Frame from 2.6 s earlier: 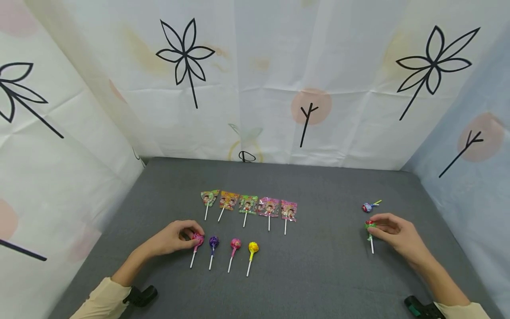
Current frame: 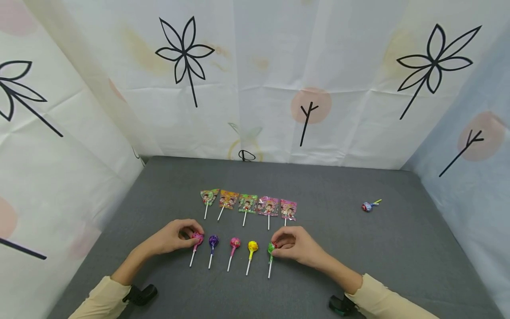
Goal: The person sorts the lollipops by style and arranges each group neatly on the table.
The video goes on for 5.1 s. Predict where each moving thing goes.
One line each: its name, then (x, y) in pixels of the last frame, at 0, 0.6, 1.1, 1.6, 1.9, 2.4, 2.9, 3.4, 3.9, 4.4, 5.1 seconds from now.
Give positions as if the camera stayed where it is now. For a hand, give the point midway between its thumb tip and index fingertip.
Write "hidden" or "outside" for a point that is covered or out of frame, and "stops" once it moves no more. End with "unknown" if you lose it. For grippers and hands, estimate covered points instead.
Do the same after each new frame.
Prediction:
right hand: (271, 251) (265, 251) (265, 252) (273, 248) (289, 243) (324, 238) (358, 225) (373, 212) (370, 206) stops

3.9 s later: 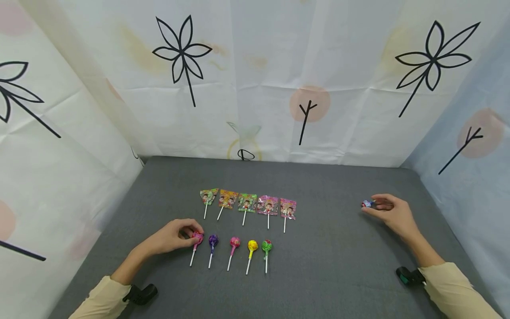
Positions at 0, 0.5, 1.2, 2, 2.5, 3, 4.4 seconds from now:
blue round lollipop with yellow stick: (369, 205) (368, 204) (369, 201) (360, 202) (358, 208) (357, 215) (315, 239)
right hand: (369, 205) (366, 206) (368, 203) (361, 204) (361, 212) (362, 214) (314, 235)

